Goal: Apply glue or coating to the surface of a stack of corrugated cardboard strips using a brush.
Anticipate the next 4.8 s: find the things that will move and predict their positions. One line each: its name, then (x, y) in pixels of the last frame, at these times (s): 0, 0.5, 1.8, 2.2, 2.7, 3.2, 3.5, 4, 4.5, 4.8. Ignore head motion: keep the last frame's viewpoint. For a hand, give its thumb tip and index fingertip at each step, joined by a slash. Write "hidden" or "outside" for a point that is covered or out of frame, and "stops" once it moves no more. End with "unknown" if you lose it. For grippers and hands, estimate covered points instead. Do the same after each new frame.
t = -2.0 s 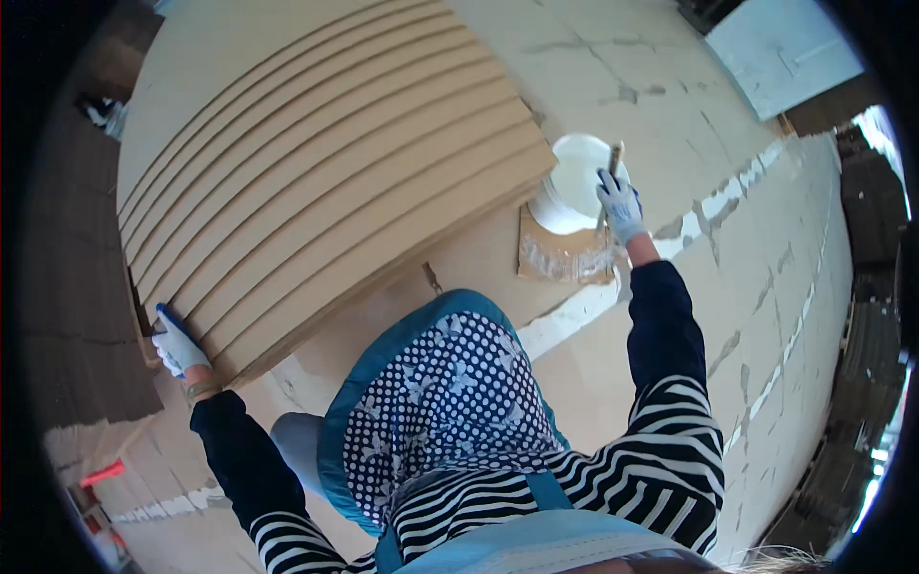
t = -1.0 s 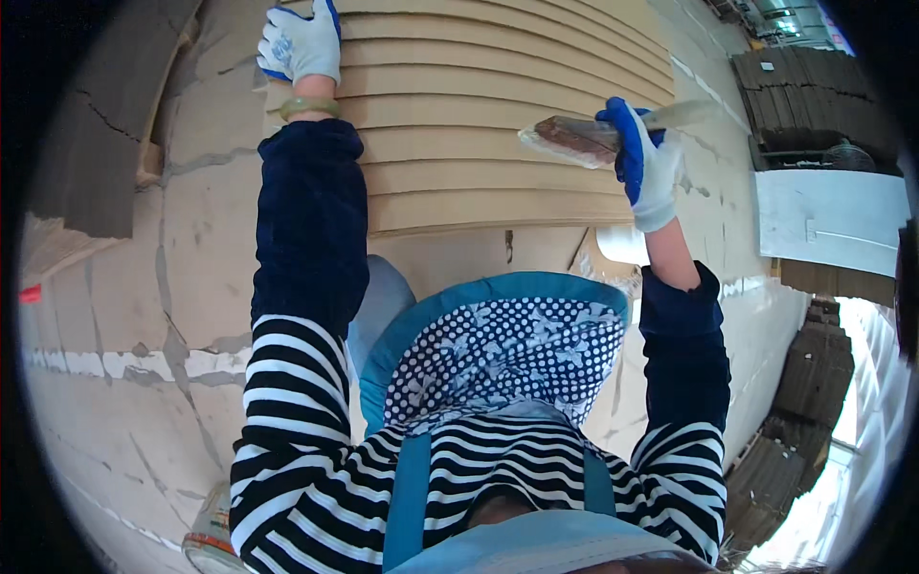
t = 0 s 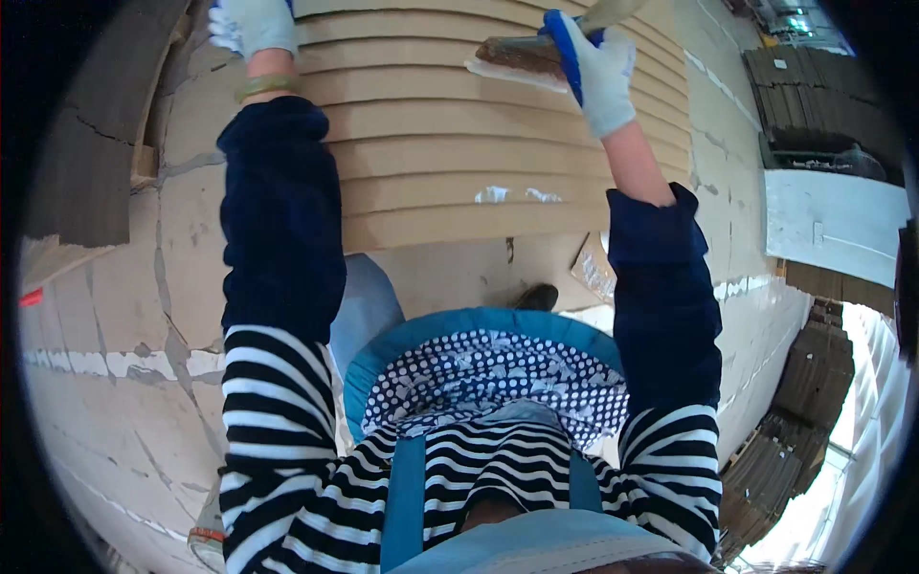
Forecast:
wide glue brush with wooden handle: (553, 46) (540, 9) outside outside (483, 50) (468, 1) outside (475, 31) (516, 17) outside
right hand: (562, 32)/(565, 44) outside/(544, 5) outside outside (482, 6)/(493, 13) outside outside (467, 20)/(480, 19) (522, 6)/(520, 11) outside

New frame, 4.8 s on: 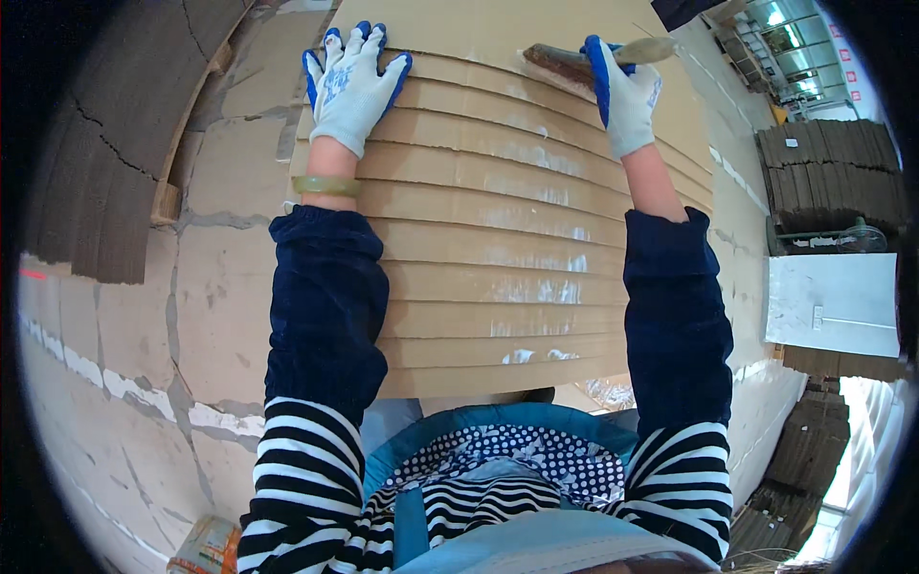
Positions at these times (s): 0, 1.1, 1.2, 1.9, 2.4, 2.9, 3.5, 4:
wide glue brush with wooden handle: (589, 63) (643, 112) (639, 98) (656, 240) (682, 141) (649, 140) (614, 95) (579, 97)
right hand: (591, 46)/(591, 53) (654, 97)/(645, 103) (648, 81)/(641, 87) (673, 229)/(665, 215) (706, 139)/(691, 130) (651, 128)/(647, 132) (615, 78)/(616, 87) (585, 75)/(589, 87)

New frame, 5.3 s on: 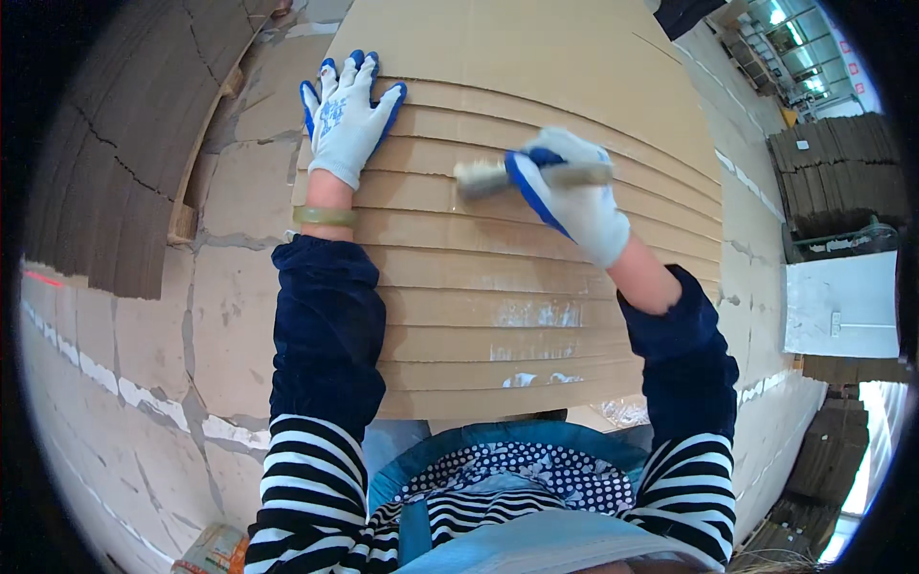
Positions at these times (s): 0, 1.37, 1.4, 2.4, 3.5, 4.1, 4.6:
wide glue brush with wooden handle: (520, 175) (690, 139) (690, 143) (671, 290) (703, 394) (678, 368) (667, 358)
right hand: (528, 139)/(539, 144) (699, 126)/(690, 129) (700, 132)/(691, 136) (687, 265)/(682, 258) (715, 394)/(711, 391) (689, 360)/(684, 365) (672, 350)/(669, 358)

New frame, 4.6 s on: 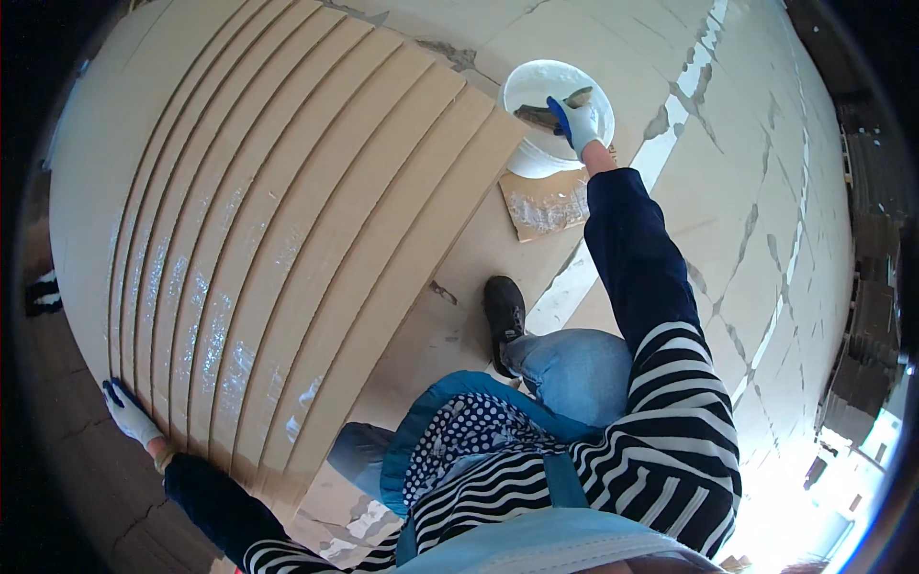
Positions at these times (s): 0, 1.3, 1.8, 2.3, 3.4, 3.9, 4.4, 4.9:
wide glue brush with wooden handle: (550, 113) (607, 106) (393, 225) (244, 289) (123, 124) (202, 203) (116, 116) (130, 119)
right hand: (542, 102)/(555, 109) (601, 142)/(585, 121) (410, 240)/(369, 217) (224, 283)/(235, 276) (105, 118)/(115, 113) (170, 190)/(178, 182) (93, 112)/(104, 109) (114, 114)/(124, 115)

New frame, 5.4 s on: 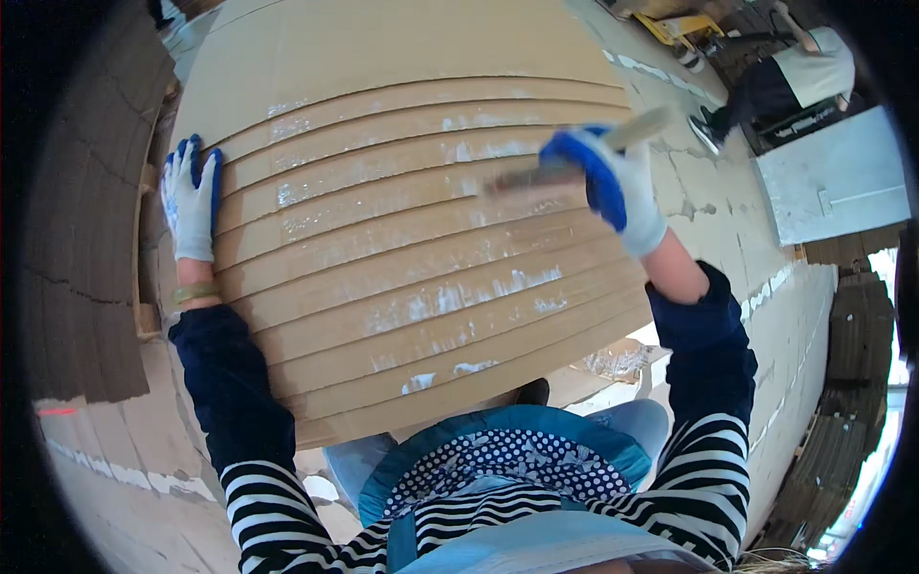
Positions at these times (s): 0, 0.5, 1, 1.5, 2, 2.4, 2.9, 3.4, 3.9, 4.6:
wide glue brush with wooden handle: (563, 166) (459, 74) (398, 56) (324, 79) (353, 232) (460, 49) (549, 178) (584, 249) (587, 206) (477, 390)
right hand: (560, 136)/(553, 145) (449, 50)/(454, 59) (388, 45)/(392, 50) (316, 57)/(335, 66) (346, 204)/(356, 200) (456, 38)/(465, 46) (565, 166)/(557, 166) (593, 222)/(581, 225) (605, 192)/(594, 196) (489, 388)/(495, 380)

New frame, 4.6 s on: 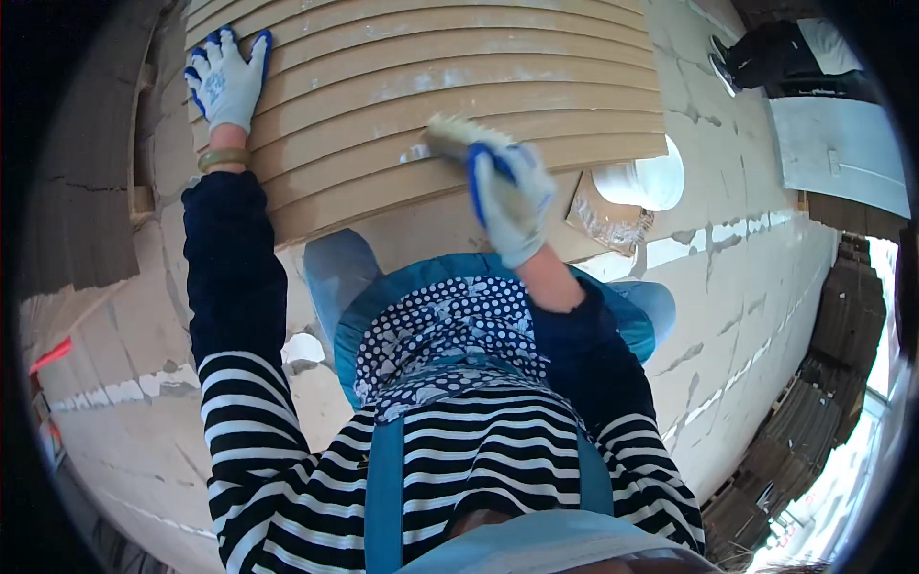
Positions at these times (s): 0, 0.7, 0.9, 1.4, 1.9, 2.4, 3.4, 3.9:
wide glue brush with wooden handle: (477, 149) (391, 125) (339, 18) (467, 120) outside outside (349, 68) (391, 184)
right hand: (489, 146)/(495, 139) (388, 104)/(386, 90) (345, 17)/(359, 11) (474, 114)/(469, 85) outside outside (358, 94)/(351, 74) (390, 230)/(373, 211)

